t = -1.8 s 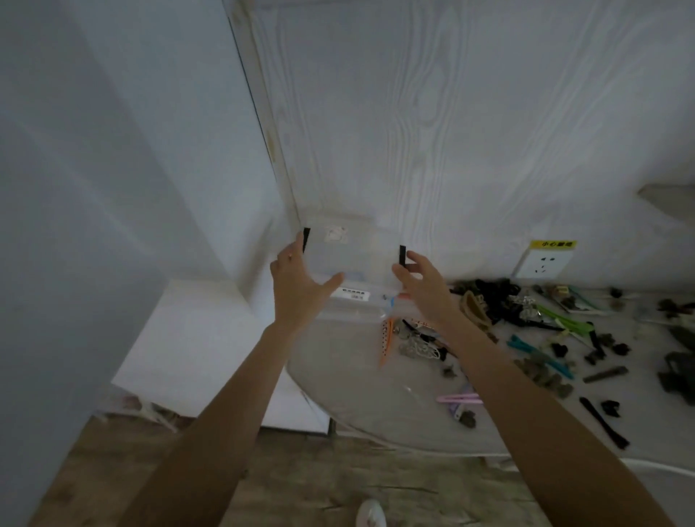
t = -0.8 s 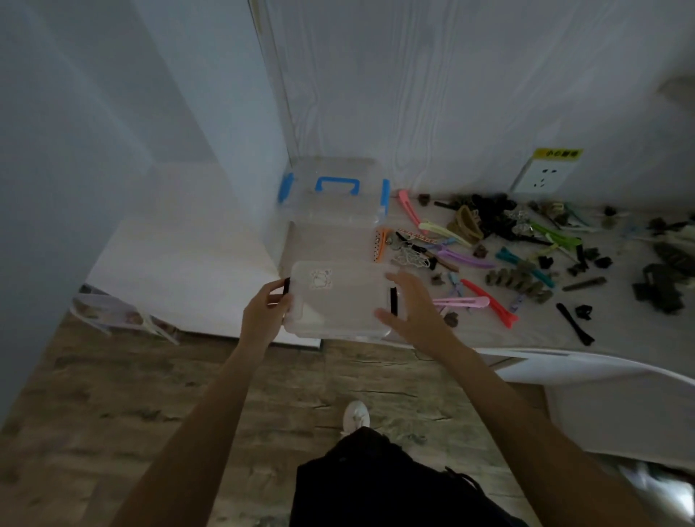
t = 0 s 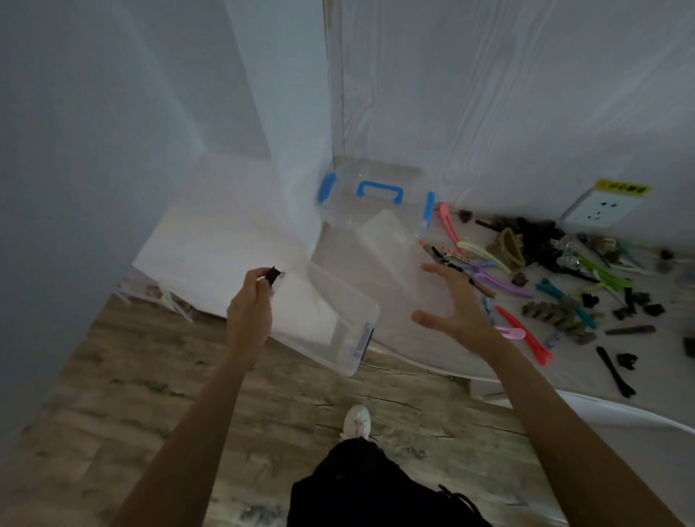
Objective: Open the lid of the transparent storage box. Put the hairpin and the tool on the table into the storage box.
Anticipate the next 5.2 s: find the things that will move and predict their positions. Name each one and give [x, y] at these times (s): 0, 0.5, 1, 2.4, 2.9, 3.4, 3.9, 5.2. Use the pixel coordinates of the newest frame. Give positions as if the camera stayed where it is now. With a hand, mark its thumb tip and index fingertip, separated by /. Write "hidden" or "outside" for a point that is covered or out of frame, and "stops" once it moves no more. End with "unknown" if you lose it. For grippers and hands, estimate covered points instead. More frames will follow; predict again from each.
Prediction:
clear box with black latches: [320, 317] [299, 320] [347, 288] [379, 280] stops
plain clear lid: [404, 259] [363, 299] [371, 306] [371, 306] [371, 306] [371, 306] [371, 306] hidden
clear lid with blue handle: [379, 191] [379, 191] [379, 191] [379, 191] [397, 194] [395, 161] [385, 180] [385, 180]
left hand: [261, 278]/[269, 270] [231, 286]/[244, 269] [274, 262]/[285, 255] [360, 206]/[346, 187] [336, 189]/[335, 183] [360, 231]/[357, 225] [388, 216]/[386, 202] [509, 293]/[509, 267]
right hand: [410, 314]/[420, 269] [364, 338]/[374, 286] [388, 321]/[399, 290] [411, 247]/[416, 228] [431, 232]/[433, 223] [435, 145]/[437, 144] [503, 246]/[518, 231] [609, 309]/[636, 297]

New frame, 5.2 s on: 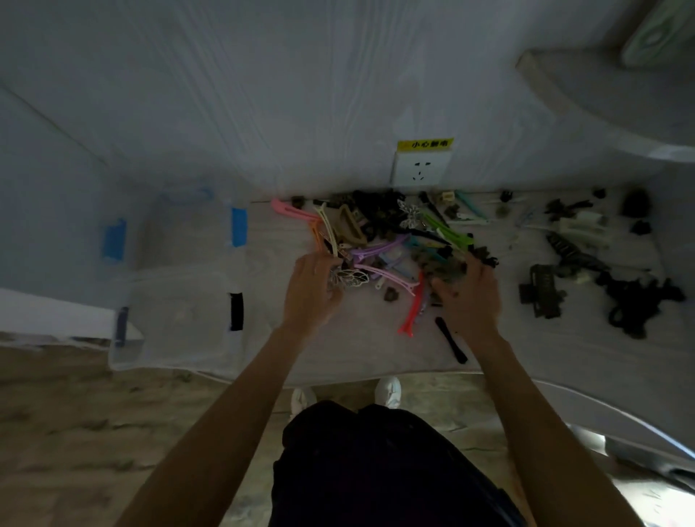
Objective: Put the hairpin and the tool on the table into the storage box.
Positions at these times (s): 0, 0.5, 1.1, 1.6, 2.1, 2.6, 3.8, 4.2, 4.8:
silver wire claw clip: [350, 277] [348, 269] [338, 228] [235, 213] [257, 249] hidden hidden hidden hidden
olive wavy claw clip: [440, 266] [432, 263] [419, 252] [284, 228] [225, 211] hidden [213, 241] stops
tan claw clip: [345, 225] [345, 225] [345, 225] [345, 225] [345, 225] hidden [195, 185] [168, 243] [169, 253]
black toothed claw clip: [371, 215] [371, 215] [371, 215] [371, 215] [371, 215] [371, 215] [347, 219] [247, 217] [184, 237]
left hand: [337, 287]/[334, 259] [349, 285]/[336, 250] [303, 238]/[299, 227] [191, 220]/[176, 205] [183, 238]/[191, 228] [193, 190]/[206, 179] [169, 182]/[173, 179] [150, 225]/[147, 226] [121, 251]/[121, 234]
right hand: [438, 279]/[466, 257] [436, 271]/[452, 257] [400, 259]/[411, 246] [260, 224]/[273, 211] [189, 215]/[203, 193] [277, 229]/[276, 223] [346, 210]/[347, 205] [224, 208]/[248, 188] [165, 218]/[172, 207]

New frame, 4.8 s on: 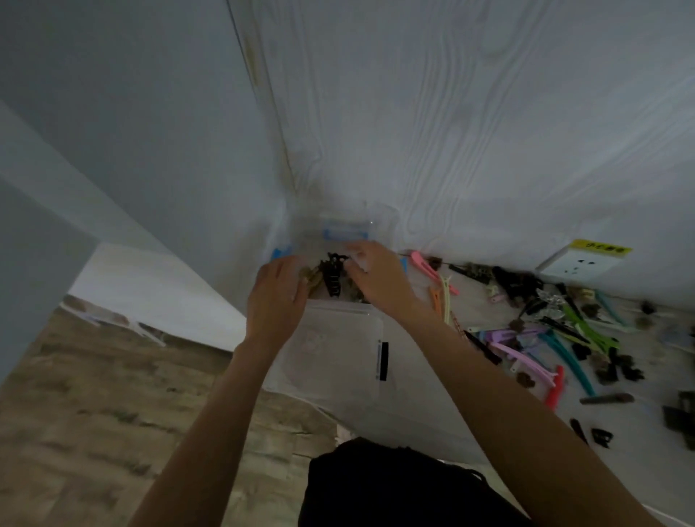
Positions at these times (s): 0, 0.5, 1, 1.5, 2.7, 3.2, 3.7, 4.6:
black rounded claw clip: [519, 285] [519, 285] [519, 285] [490, 297] [525, 287] [327, 269] [336, 269] hidden
shiny silver hair clip: [552, 304] [552, 304] [552, 304] [538, 314] [596, 339] [449, 284] [372, 271] hidden
left hand: [301, 279]/[300, 263] [472, 309]/[480, 289] [504, 301]/[513, 277] [493, 299]/[493, 286] [531, 298]/[526, 279] [325, 276]/[321, 263] [328, 266]/[330, 256] outside
right hand: [349, 259]/[349, 249] [507, 367]/[513, 344] [548, 346]/[539, 334] [552, 329]/[542, 305] [602, 329]/[596, 331] [444, 264]/[433, 260] [385, 251]/[374, 238] outside

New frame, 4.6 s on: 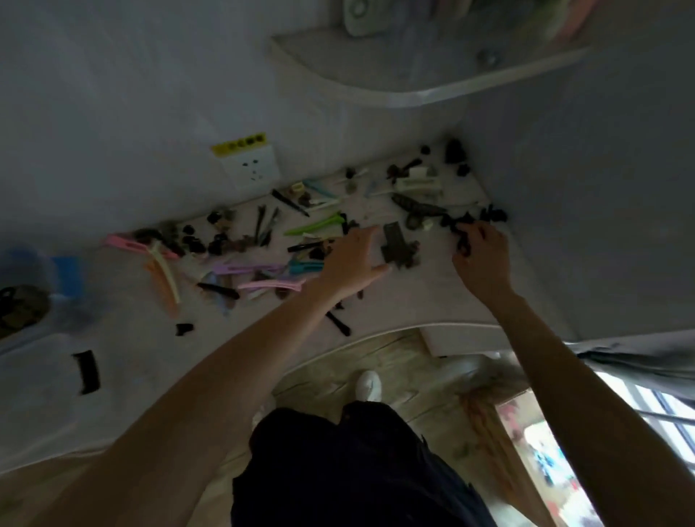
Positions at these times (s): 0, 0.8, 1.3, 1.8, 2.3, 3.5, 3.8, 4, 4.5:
dark rectangular claw clip: [397, 247] [362, 257] [327, 263] [118, 274] outside outside hidden hidden hidden
large black claw clip: [465, 233] [402, 257] [399, 244] [262, 282] outside outside hidden hidden hidden
long dark claw clip: [418, 206] [418, 206] [418, 206] [418, 206] [418, 206] [418, 206] [418, 206] [418, 206] [393, 214]
left hand: [392, 263]/[378, 224] [373, 261]/[361, 239] [331, 273]/[320, 242] [119, 289]/[102, 276] outside [56, 276]/[78, 259] [279, 243]/[292, 237] [364, 238]/[370, 214] [382, 221]/[398, 201]
right hand: [458, 252]/[461, 230] [394, 268]/[400, 244] [391, 255]/[406, 231] [259, 274]/[271, 265] outside [130, 277]/[125, 262] [376, 263]/[372, 255] [443, 245]/[444, 224] [416, 191]/[420, 163]

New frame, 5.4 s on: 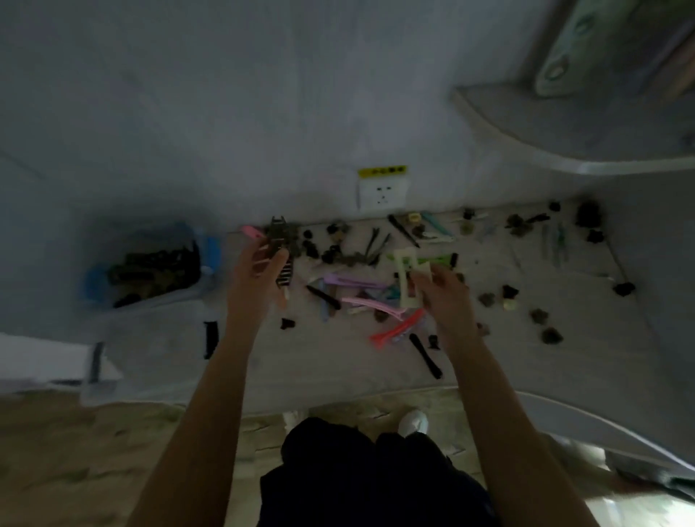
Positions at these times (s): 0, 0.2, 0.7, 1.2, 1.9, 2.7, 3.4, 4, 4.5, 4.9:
long dark claw clip: [282, 250] [147, 238] [110, 268] [124, 271] [109, 280] hidden hidden hidden hidden hidden
cream rectangular claw clip: [410, 276] [310, 266] [127, 244] [150, 248] [123, 247] [149, 244] [90, 289] [101, 288] [110, 287] [117, 286]
left hand: [283, 251]/[274, 242] [170, 247]/[145, 231] [103, 278]/[104, 263] [128, 291]/[152, 276] [130, 300]/[134, 279] [119, 287]/[109, 257] [88, 299]/[73, 268] [114, 285]/[115, 257] [125, 282]/[126, 256] [259, 288]/[268, 268]
right hand: [413, 273]/[415, 272] [315, 260]/[322, 255] [140, 241]/[147, 215] [169, 243]/[165, 231] [143, 253]/[145, 241] [162, 247]/[154, 234] [102, 272]/[112, 266] [157, 271]/[156, 246] [166, 253]/[172, 232] [360, 314]/[357, 304]

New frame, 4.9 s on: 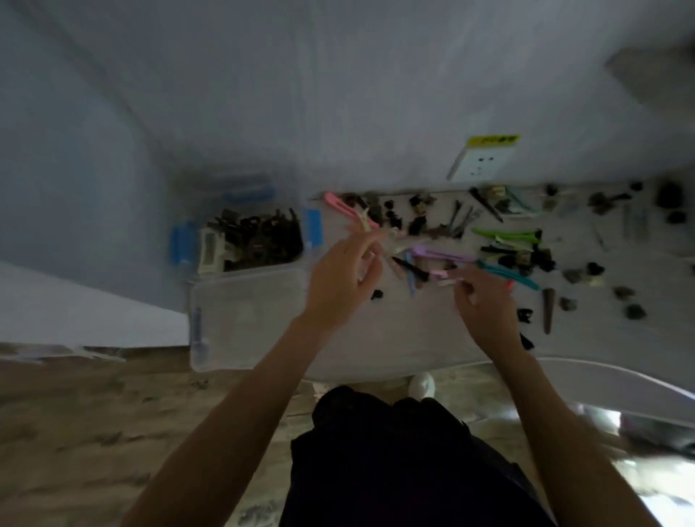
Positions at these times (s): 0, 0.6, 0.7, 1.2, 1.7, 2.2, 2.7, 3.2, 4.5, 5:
long light pink hair clip: hidden [471, 276] [466, 274] [493, 287] [486, 289] [490, 297] [478, 294] [438, 267] [250, 336] [250, 336]
long red hair clip: [487, 293] [487, 293] [487, 293] [499, 295] [496, 296] [499, 305] [488, 302] [451, 267] [254, 344] [254, 344]
long black hair clip: [526, 342] [512, 300] [517, 295] [514, 297] [545, 303] [542, 300] [499, 260] [484, 263] [249, 316] [246, 328]
long brown hair clip: [548, 310] hidden hidden hidden hidden [544, 291] [512, 272] [482, 254] [240, 299] [240, 299]
long teal hair clip: [508, 275] [508, 275] [508, 275] [508, 275] [508, 275] [508, 275] [508, 275] [476, 264] [248, 321] [248, 321]
left hand: [379, 255]/[383, 235] [457, 282]/[454, 265] [451, 281]/[448, 267] [488, 301]/[474, 287] [482, 300]/[475, 279] [460, 327]/[467, 307] [455, 314]/[455, 304] [444, 282]/[435, 250] [201, 315]/[203, 307] [358, 331]/[362, 303]
right hand: [460, 285]/[452, 275] [510, 310]/[510, 303] [513, 296]/[515, 291] [530, 318]/[524, 305] [549, 308]/[554, 304] [558, 308]/[557, 302] [518, 261]/[509, 253] [507, 264]/[501, 251] [255, 303]/[244, 285] [404, 304]/[398, 277]

